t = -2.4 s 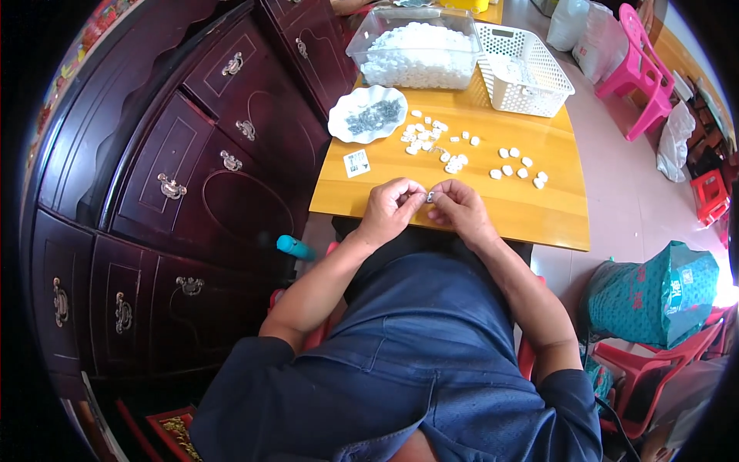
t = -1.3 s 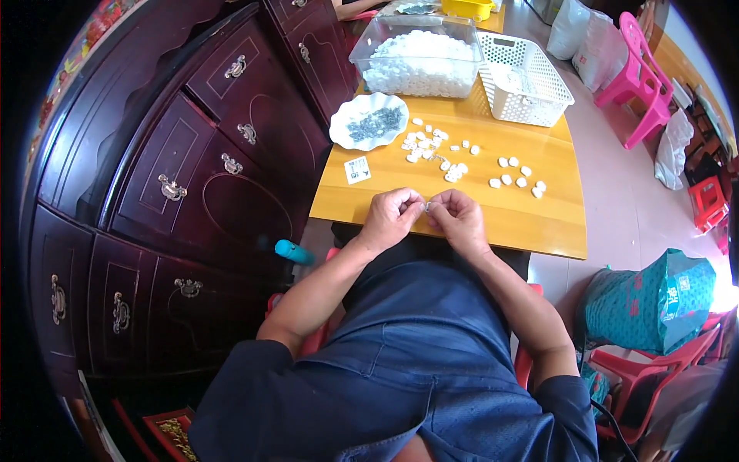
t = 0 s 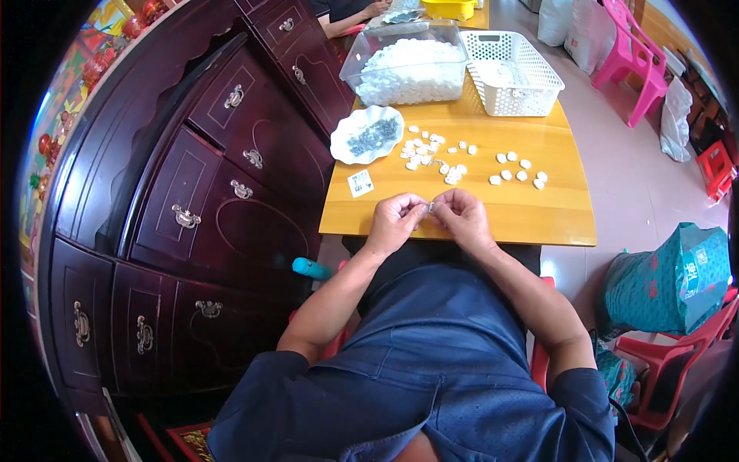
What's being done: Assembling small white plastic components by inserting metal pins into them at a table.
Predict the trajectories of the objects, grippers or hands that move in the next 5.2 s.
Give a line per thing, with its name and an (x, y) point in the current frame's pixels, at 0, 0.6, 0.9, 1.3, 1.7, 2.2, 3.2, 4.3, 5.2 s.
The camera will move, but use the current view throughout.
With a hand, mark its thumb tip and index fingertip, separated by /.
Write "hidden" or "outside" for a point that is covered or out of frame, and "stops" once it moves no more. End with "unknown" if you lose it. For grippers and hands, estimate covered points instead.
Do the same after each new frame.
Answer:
small white plastic insert with metal pins: (432, 207) (474, 171) (478, 171) (473, 175) (474, 179) (469, 178) (458, 182) (449, 189) (451, 188)
white oval plastic housing: (450, 180) (448, 188) (447, 192) (447, 192) (446, 192) (447, 190) hidden (439, 187) (431, 185)
left hand: (426, 207)/(428, 206) (442, 195)/(445, 177) (444, 200)/(446, 192) (442, 199)/(442, 195) (444, 195)/(442, 191) (447, 193)/(450, 193) (471, 225)/(475, 220) (437, 193)/(439, 180) (430, 188)/(432, 181)
right hand: (435, 204)/(435, 206) (478, 169)/(476, 170) (483, 167)/(481, 169) (477, 172)/(475, 172) (476, 177)/(474, 179) (472, 176)/(471, 176) (464, 177)/(462, 179) (454, 189)/(453, 188) (456, 187)/(455, 186)

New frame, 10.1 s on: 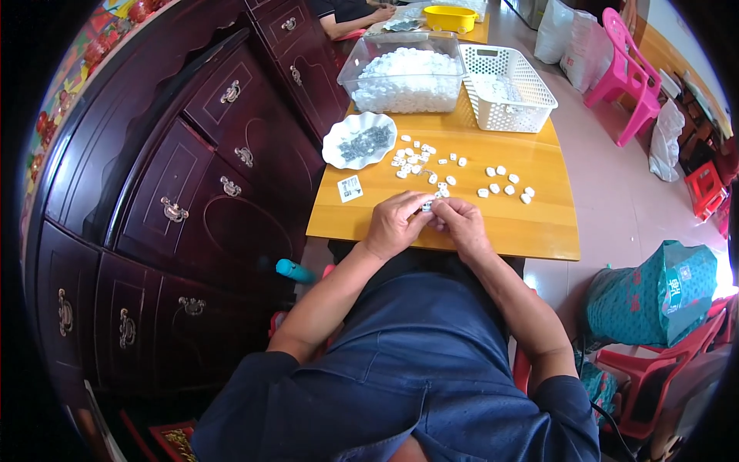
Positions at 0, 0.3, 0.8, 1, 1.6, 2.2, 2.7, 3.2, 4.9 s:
small white plastic insert with metal pins: (428, 207) (428, 207) (429, 208) (446, 201) hidden hidden hidden hidden hidden
white oval plastic housing: (426, 206) (425, 206) (428, 208) (446, 201) hidden hidden (501, 192) stops
left hand: (429, 210)/(432, 196) (429, 211)/(432, 197) (433, 214)/(434, 197) (424, 203)/(409, 160) (415, 190)/(421, 171) (420, 194)/(420, 182) (412, 220)/(411, 212) (416, 226)/(416, 216) (413, 226)/(414, 218)
right hand: (435, 203)/(426, 210) (436, 202)/(429, 211) (437, 203)/(431, 211) (454, 197)/(452, 202) (509, 183)/(511, 188) (512, 187)/(514, 191) (506, 183)/(511, 186) (442, 196)/(443, 193) (441, 187)/(441, 184)

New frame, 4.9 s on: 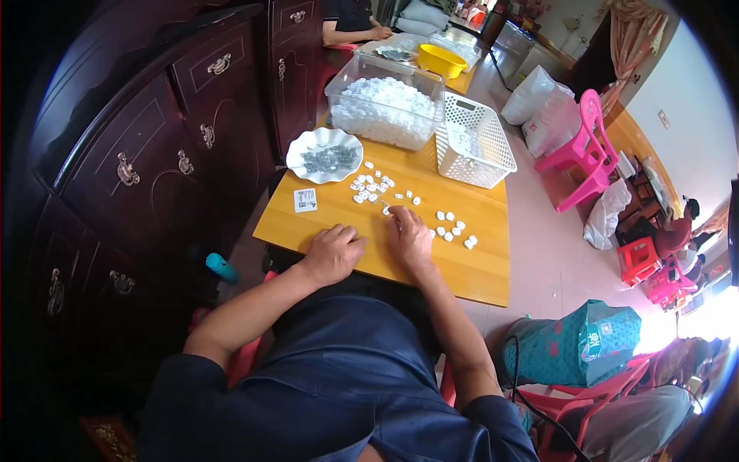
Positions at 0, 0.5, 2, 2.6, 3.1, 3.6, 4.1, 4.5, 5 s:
small white plastic insert with metal pins: hidden hidden hidden (396, 240) (372, 252) (377, 253) (381, 255) (389, 245) (383, 247)
left hand: (359, 250)/(362, 243) (360, 255)/(362, 244) (372, 278)/(372, 273) (371, 276)/(369, 274) (370, 260)/(367, 258) (370, 259)/(369, 256) (366, 250)/(364, 247) (369, 242)/(368, 241) (373, 245)/(371, 244)
right hand: (392, 219)/(394, 216) (395, 217)/(395, 215) (413, 237)/(413, 236) (396, 242)/(396, 236) (377, 253)/(377, 252) (377, 257)/(373, 264) (384, 248)/(382, 251) stops

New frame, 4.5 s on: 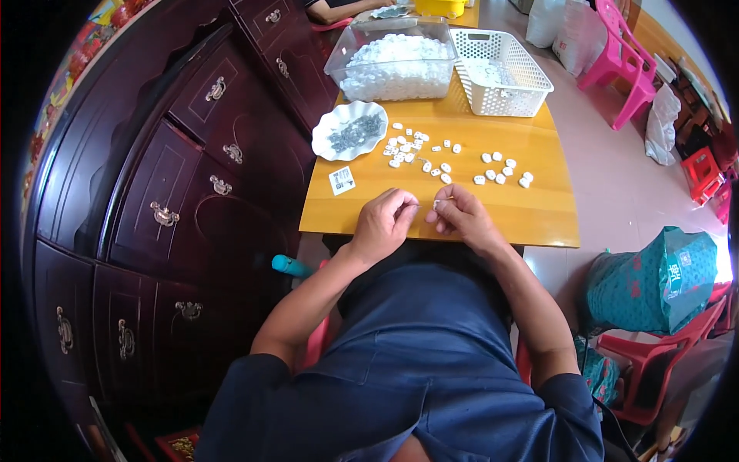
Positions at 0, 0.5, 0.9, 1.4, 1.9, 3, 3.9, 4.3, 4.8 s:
small white plastic insert with metal pins: (436, 204) (429, 208) (430, 209) (431, 208) (429, 209) (480, 172) (455, 186) (453, 184) (434, 198)
white oval plastic housing: (446, 178) (446, 178) (446, 178) (446, 178) (446, 178) (446, 179) (450, 203) (452, 215) (421, 190)
left hand: (412, 206)/(411, 206) (418, 208)/(416, 209) (417, 208)/(417, 208) (420, 209)/(416, 209) (419, 208)/(417, 208) (440, 181)/(443, 175) (464, 224)/(465, 220) (451, 219)/(456, 209) (418, 195)/(421, 183)
right hand: (437, 202)/(436, 204) (433, 207)/(432, 208) (433, 207)/(431, 207) (433, 207)/(432, 207) (431, 209)/(430, 209) (485, 172)/(480, 168) (457, 184)/(454, 184) (454, 184)/(451, 182) (439, 195)/(435, 195)

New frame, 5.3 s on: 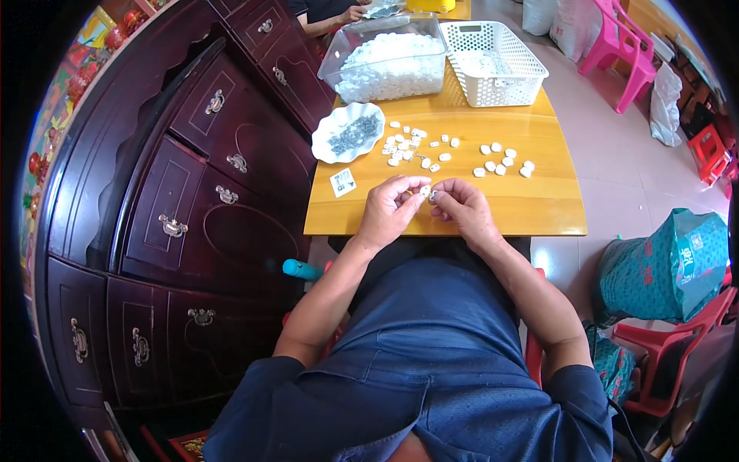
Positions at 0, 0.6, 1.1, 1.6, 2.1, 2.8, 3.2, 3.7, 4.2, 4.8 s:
small white plastic insert with metal pins: (433, 195) (431, 197) (431, 194) (432, 197) (430, 196) (432, 192) (433, 194) (432, 191) (461, 183) hidden
white oval plastic housing: (425, 191) (428, 195) (431, 191) (431, 196) (430, 195) (432, 191) (433, 192) (432, 190) (461, 183) (500, 173)
left hand: (421, 196)/(427, 182) (425, 199)/(431, 186) (437, 204)/(436, 176) (437, 202)/(436, 184) (435, 201)/(433, 182) (435, 196)/(434, 185) (434, 196)/(435, 184) (436, 195)/(436, 185) (423, 190)/(418, 167) (412, 163)/(410, 157)
right hand: (436, 194)/(432, 193) (435, 196)/(432, 196) (437, 189)/(432, 195) (441, 186)/(434, 196) (439, 187)/(435, 200) (440, 187)/(433, 195) (441, 187)/(435, 197) (442, 186)/(435, 194) (467, 179)/(468, 182) (506, 171)/(510, 175)

